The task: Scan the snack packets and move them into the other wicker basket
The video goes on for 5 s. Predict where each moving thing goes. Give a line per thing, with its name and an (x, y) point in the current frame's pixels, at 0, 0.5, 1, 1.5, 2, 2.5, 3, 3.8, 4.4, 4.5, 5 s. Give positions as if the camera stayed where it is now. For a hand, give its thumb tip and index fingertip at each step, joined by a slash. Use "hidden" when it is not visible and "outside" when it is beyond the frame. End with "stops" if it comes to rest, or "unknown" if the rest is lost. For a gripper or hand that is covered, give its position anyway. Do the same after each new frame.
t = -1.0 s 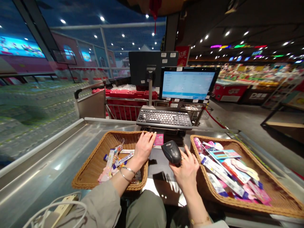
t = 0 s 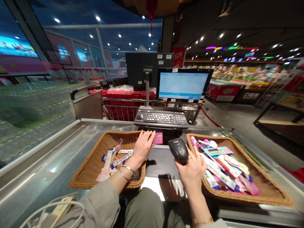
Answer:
black handheld barcode scanner: (179, 150) (198, 152) (231, 160) (265, 172) (294, 185) (270, 175) (205, 153) (168, 149) (165, 152) stops
flat pink snack packet: (157, 138) (173, 138) (197, 142) (215, 147) (241, 162) (249, 180) stops
left hand: (150, 140)/(155, 132) (168, 143)/(171, 131) (191, 147)/(194, 135) (208, 152)/(213, 140) (236, 165)/(240, 155) (225, 168)/(220, 146) (174, 160)/(170, 141) (131, 156)/(137, 154) (136, 162)/(136, 163) (136, 163)/(136, 165) (135, 162)/(135, 165)
right hand: (178, 157)/(180, 152) (195, 158)/(200, 154) (223, 163)/(231, 162) (253, 172)/(256, 178) (274, 182)/(282, 192) (257, 176)/(261, 183) (200, 159)/(205, 158) (167, 155)/(170, 152) (164, 157)/(167, 154) stops

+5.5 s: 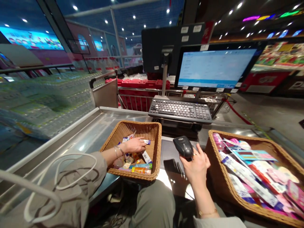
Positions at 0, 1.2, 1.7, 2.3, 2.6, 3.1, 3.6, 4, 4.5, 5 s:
black handheld barcode scanner: (183, 147) (184, 147) (185, 147) (185, 147) (185, 148) (184, 148) (186, 148) (197, 150) (221, 156) (261, 166)
long white packet with blue ends: (145, 155) (166, 128) (176, 130) (178, 131) (178, 131) (177, 131) (178, 131) (184, 131) (201, 134) (229, 138)
left hand: (143, 149)/(144, 151) (156, 132)/(157, 126) (167, 132)/(170, 126) (169, 134)/(172, 128) (169, 134)/(172, 128) (169, 134)/(171, 128) (169, 134)/(171, 128) (174, 134)/(176, 128) (188, 136)/(190, 130) (212, 140)/(214, 133)
right hand: (183, 154)/(185, 150) (184, 154)/(186, 150) (184, 153)/(187, 151) (185, 154)/(188, 150) (184, 153)/(187, 150) (183, 154)/(186, 151) (185, 155)/(189, 150) (196, 156)/(201, 150) (215, 162)/(223, 158) (249, 170)/(261, 168)

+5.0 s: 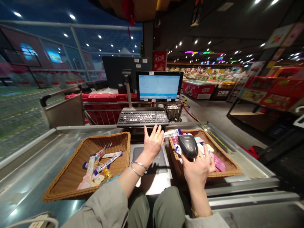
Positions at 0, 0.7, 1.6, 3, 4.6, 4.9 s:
black handheld barcode scanner: (188, 146) (219, 150) (227, 154) (162, 141) (156, 147) (156, 147)
long white packet with blue ends: (171, 133) (188, 140) (200, 155) stops
yellow lollipop on a stick: (107, 173) (107, 173) (107, 173) hidden (115, 171) (116, 169)
left hand: (164, 137)/(165, 132) (181, 140)/(183, 137) (189, 147)/(193, 142) (124, 151)/(125, 144) (111, 172)/(111, 170) unknown
right hand: (183, 151)/(189, 148) (211, 153)/(216, 156) (218, 157)/(223, 161) (159, 148)/(162, 146) (154, 153)/(157, 152) (154, 153)/(157, 152)

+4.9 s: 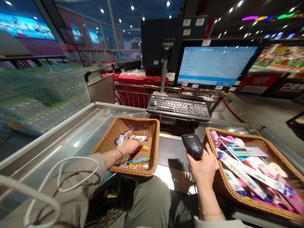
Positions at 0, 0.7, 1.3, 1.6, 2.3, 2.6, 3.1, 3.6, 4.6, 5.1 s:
black handheld barcode scanner: (192, 145) (192, 146) (192, 146) (192, 146) (190, 145) (190, 145) (190, 145) (190, 146) (200, 148) (245, 156)
yellow lollipop on a stick: (142, 152) (145, 149) (143, 143) (142, 141) (149, 124) (163, 121) (178, 123) (179, 124) (184, 127) (207, 131)
right hand: (190, 151)/(192, 151) (189, 151)/(192, 149) (189, 151)/(191, 150) (189, 151)/(191, 150) (188, 152)/(191, 150) (187, 153)/(191, 153) (190, 153)/(194, 147) (190, 153)/(193, 147) (197, 155)/(205, 148) (232, 159)/(257, 157)

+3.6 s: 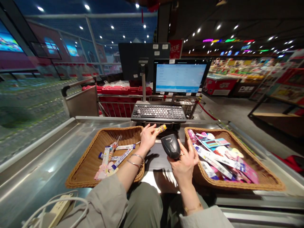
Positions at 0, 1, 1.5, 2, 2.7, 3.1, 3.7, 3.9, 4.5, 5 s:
black handheld barcode scanner: (171, 146) (178, 146) (210, 146) (254, 157) (273, 167) (259, 161) (215, 147) (192, 145) (166, 145) (162, 144)
yellow lollipop on a stick: (161, 129) (166, 130) (183, 131) (202, 135) (224, 141) (209, 134) stops
left hand: (158, 131)/(160, 132) (163, 131)/(164, 130) (181, 132)/(182, 129) (199, 139)/(204, 138) (221, 137)/(228, 134) (216, 139)/(219, 132) (189, 147)/(186, 135) (171, 147)/(168, 136) (133, 149)/(134, 142) (134, 165)/(133, 158)
right hand: (171, 152)/(173, 147) (177, 153)/(182, 146) (201, 150)/(217, 145) (237, 156)/(254, 157) (253, 163)/(265, 171) (246, 160)/(257, 165) (207, 153)/(219, 148) (187, 152)/(193, 146) (164, 150)/(168, 145) (160, 151)/(164, 144)

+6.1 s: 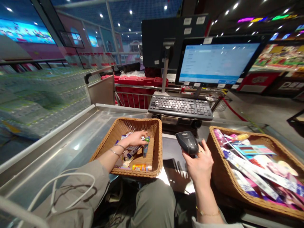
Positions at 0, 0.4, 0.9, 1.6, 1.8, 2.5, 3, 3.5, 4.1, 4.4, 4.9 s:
black handheld barcode scanner: (187, 143) (187, 143) (186, 142) (188, 142) (191, 143) (192, 144) (191, 145) (191, 146) (193, 146) (202, 147) (227, 151)
blue candy tube with green cap: (146, 147) (142, 148) (139, 146) (167, 123) (179, 123) (189, 128) (189, 129) (188, 129) (190, 130) (196, 132) (214, 134)
left hand: (146, 143)/(146, 140) (139, 145)/(138, 142) (136, 145)/(137, 140) (158, 126)/(156, 122) (169, 125)/(168, 121) (178, 130)/(177, 125) (177, 131)/(177, 125) (175, 129)/(176, 125) (178, 130)/(177, 126) (182, 133)/(182, 127) (195, 134)/(194, 128)
right hand: (184, 150)/(188, 144) (184, 149)/(188, 144) (184, 149)/(188, 142) (186, 151)/(190, 146) (189, 150)/(193, 145) (190, 152)/(194, 147) (191, 153)/(193, 149) (190, 154)/(192, 149) (192, 154)/(195, 148) (202, 155)/(206, 148) (221, 157)/(229, 154)

